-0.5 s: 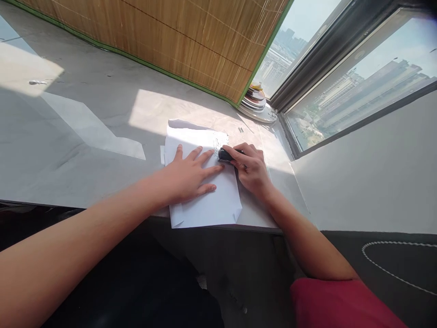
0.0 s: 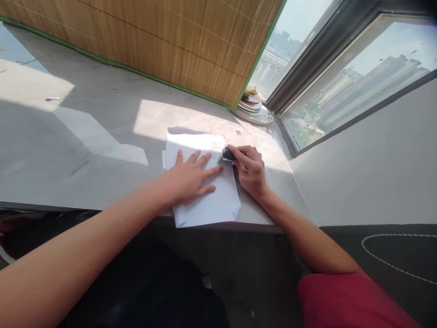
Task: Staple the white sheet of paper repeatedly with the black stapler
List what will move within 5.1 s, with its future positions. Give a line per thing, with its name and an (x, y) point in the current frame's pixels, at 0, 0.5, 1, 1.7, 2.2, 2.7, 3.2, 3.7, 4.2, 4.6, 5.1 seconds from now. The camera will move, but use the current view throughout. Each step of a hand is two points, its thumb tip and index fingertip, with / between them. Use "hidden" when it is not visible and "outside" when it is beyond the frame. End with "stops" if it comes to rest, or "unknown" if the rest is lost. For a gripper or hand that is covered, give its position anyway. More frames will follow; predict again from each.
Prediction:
black stapler: (232, 156) (246, 151) (256, 152) stops
left hand: (214, 186)/(221, 169) (211, 184)/(213, 163) stops
right hand: (236, 158)/(224, 146) (249, 153)/(245, 138) (237, 164)/(234, 161) (216, 158)/(223, 152) (220, 155)/(223, 155) (221, 150)/(225, 155) stops

